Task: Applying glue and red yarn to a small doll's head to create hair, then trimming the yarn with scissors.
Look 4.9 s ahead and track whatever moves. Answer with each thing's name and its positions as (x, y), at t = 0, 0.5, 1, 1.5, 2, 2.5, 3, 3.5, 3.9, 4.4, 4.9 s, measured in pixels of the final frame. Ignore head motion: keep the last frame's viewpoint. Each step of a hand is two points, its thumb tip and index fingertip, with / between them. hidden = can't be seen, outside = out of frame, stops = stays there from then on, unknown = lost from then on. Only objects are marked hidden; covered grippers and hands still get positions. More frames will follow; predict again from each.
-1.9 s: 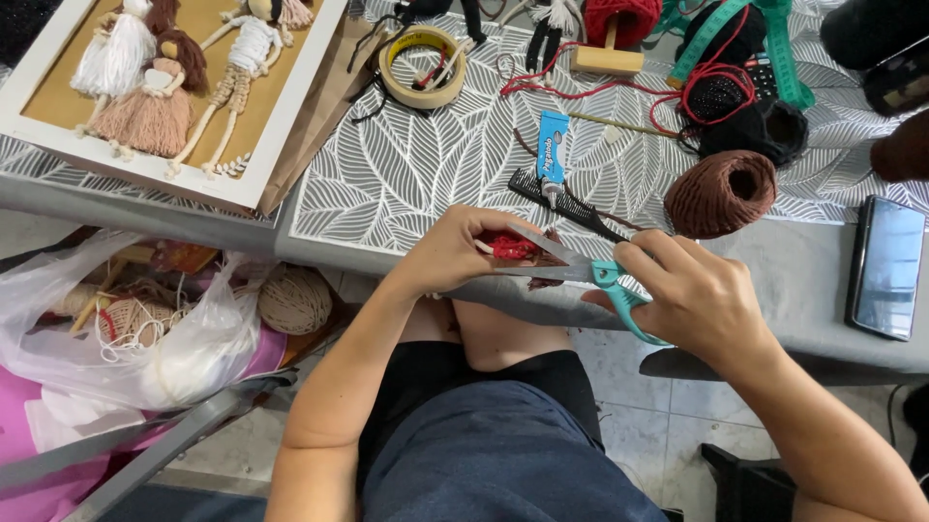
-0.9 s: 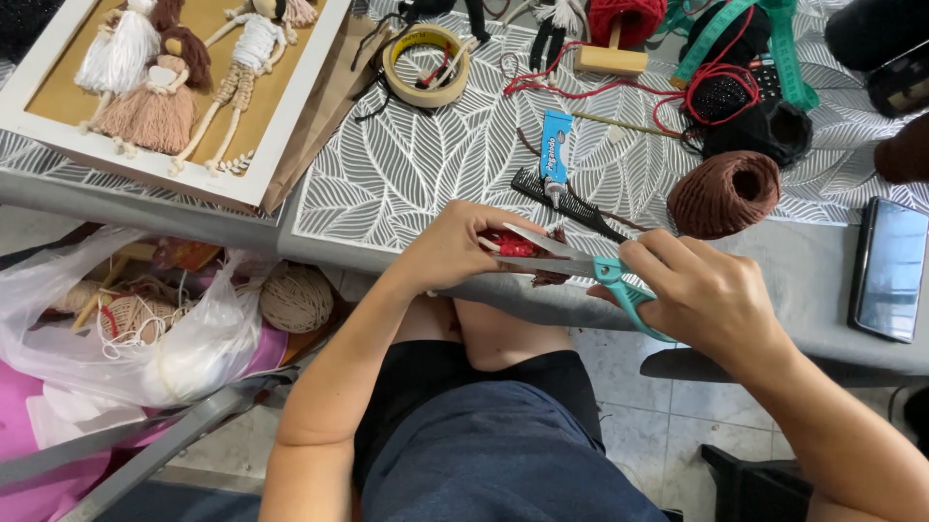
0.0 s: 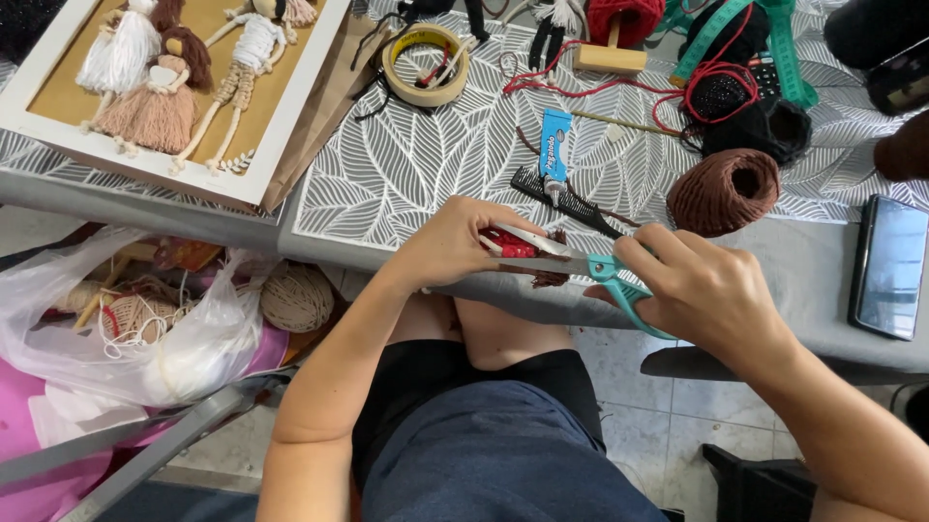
teal-handled scissors: (595, 267) (597, 262) (596, 341) (603, 274) (592, 283) (591, 285) (588, 283) (590, 282) (585, 282) stops
small doll with red dress and brown hair: (512, 246) (508, 241) (496, 227) (500, 250) (502, 263) stops
left hand: (524, 268)/(548, 237) (530, 268)/(546, 233) (513, 243)/(526, 211) (517, 257)/(532, 238) (526, 270)/(539, 260) (526, 274)/(542, 262) (526, 279)/(545, 264) stops
right hand: (599, 269)/(645, 266) (630, 254)/(641, 260) (587, 364)/(607, 316) (580, 302)/(623, 257) (572, 310)/(618, 264) (571, 307)/(624, 271) (569, 311)/(619, 269) (576, 300)/(628, 271) (589, 279)/(628, 269) (589, 273)/(628, 266) (662, 270)/(630, 267)

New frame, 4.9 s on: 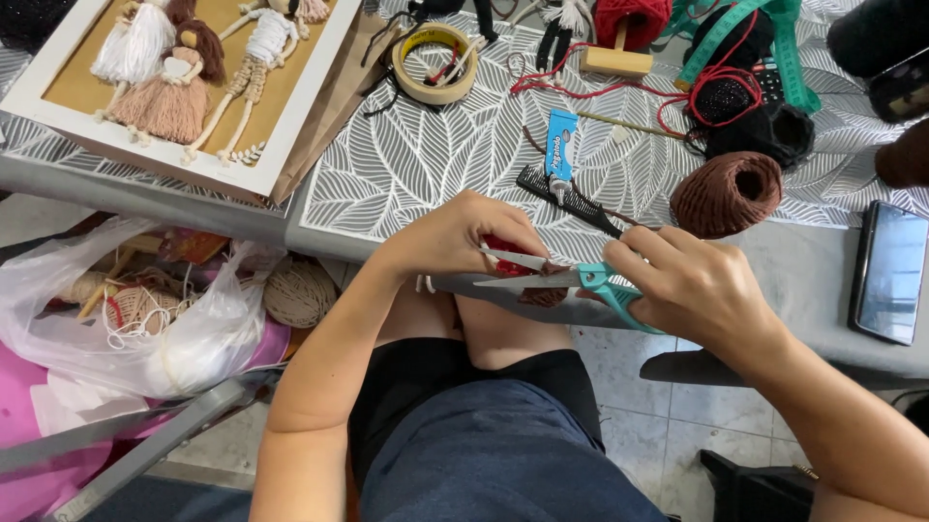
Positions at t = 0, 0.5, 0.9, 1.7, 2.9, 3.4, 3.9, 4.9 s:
teal-handled scissors: (586, 276) (587, 276) (582, 337) (599, 291) (577, 349) (575, 352) (583, 354) (607, 293)
small doll with red dress and brown hair: (509, 260) (510, 257) (506, 247) (511, 272) (514, 265) (515, 261) (516, 264) (519, 279)
left hand: (530, 278)/(551, 263) (526, 276)/(551, 265) (522, 251)/(541, 241) (509, 264)/(553, 276) (534, 284)/(549, 260) (545, 293)/(555, 263) (542, 294)/(554, 263) (524, 301)/(558, 288)
right hand: (666, 269)/(635, 266) (670, 253)/(635, 264) (621, 308)/(604, 306) (674, 273)/(630, 264) (574, 311)/(599, 310) (575, 307)/(597, 307) (571, 322)/(592, 315) (674, 264)/(628, 257)

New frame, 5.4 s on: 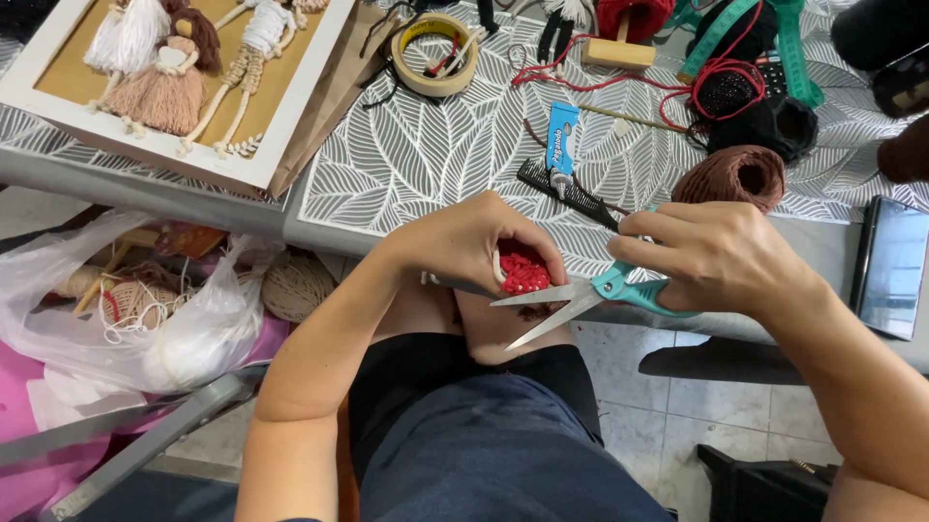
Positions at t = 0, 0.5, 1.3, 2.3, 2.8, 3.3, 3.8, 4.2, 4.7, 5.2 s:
teal-handled scissors: (602, 289) (605, 285) (603, 281) (599, 280) (591, 296) (620, 318) (608, 267) stops
small doll with red dress and brown hair: (523, 271) (522, 271) (522, 270) (524, 268) (523, 263) (509, 249) (512, 247) stops
left hand: (524, 296)/(562, 284) (528, 297)/(563, 281) (526, 297)/(559, 277) (531, 295)/(558, 279) (537, 297)/(559, 274) (527, 282)/(545, 256) (536, 275)/(549, 248) stops
right hand: (669, 256)/(625, 250) (661, 252)/(638, 251) (679, 230)/(650, 247) (648, 226)/(641, 238) (637, 228)/(633, 255) (667, 262)/(661, 278) (629, 236)/(641, 236) (668, 238)/(643, 238) (660, 241)/(648, 237) (687, 236)/(650, 242)

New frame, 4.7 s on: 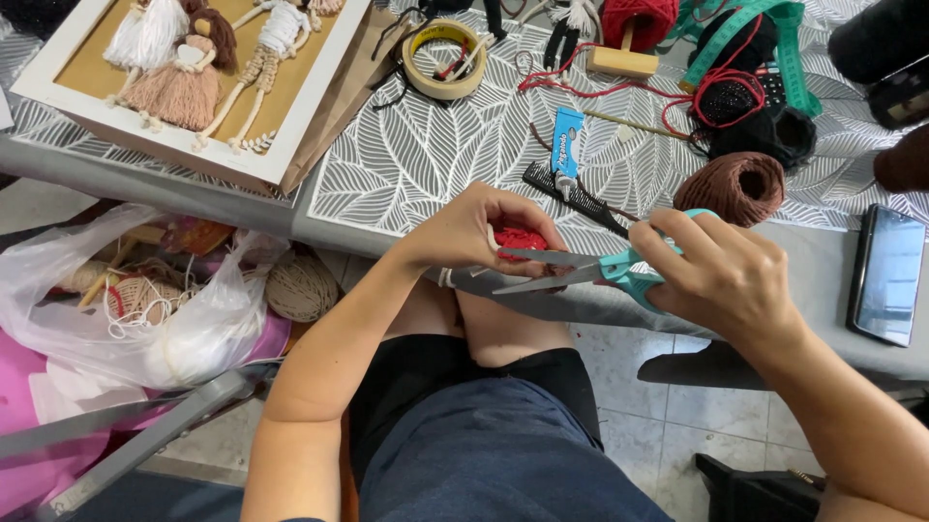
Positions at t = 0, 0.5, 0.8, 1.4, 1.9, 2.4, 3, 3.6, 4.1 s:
teal-handled scissors: (607, 267) (606, 267) (602, 268) (604, 266) (645, 301) (617, 280) (606, 283) stops
left hand: (543, 275)/(559, 250) (544, 277)/(560, 250) (547, 278)/(565, 251) (547, 274)/(562, 251) (536, 263)/(548, 240) (537, 293)/(557, 266) (537, 297)/(563, 272) (537, 294)/(563, 272) (534, 288)/(562, 269)
right hand: (662, 244)/(651, 240) (688, 239)/(653, 244) (655, 241)/(641, 235) (695, 238)/(655, 242) (667, 270)/(668, 262) (688, 261)/(647, 250) (696, 260)/(652, 251) (695, 262)/(652, 253) (699, 253)/(655, 252)

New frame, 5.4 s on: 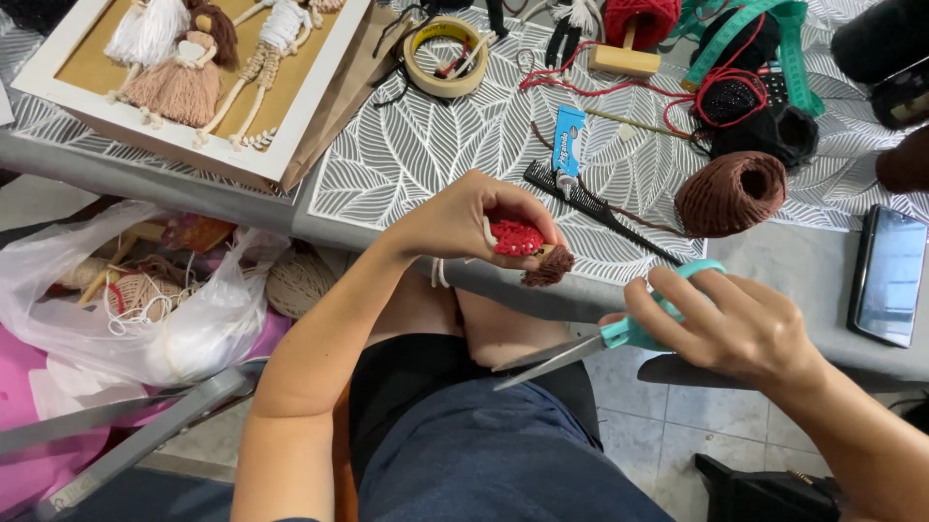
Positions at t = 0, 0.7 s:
teal-handled scissors: (610, 336) (620, 293)
small doll with red dress and brown hair: (518, 241) (519, 269)
left hand: (538, 267)/(554, 244) (531, 304)/(562, 269)
right hand: (602, 311)/(644, 286) (693, 259)/(651, 257)

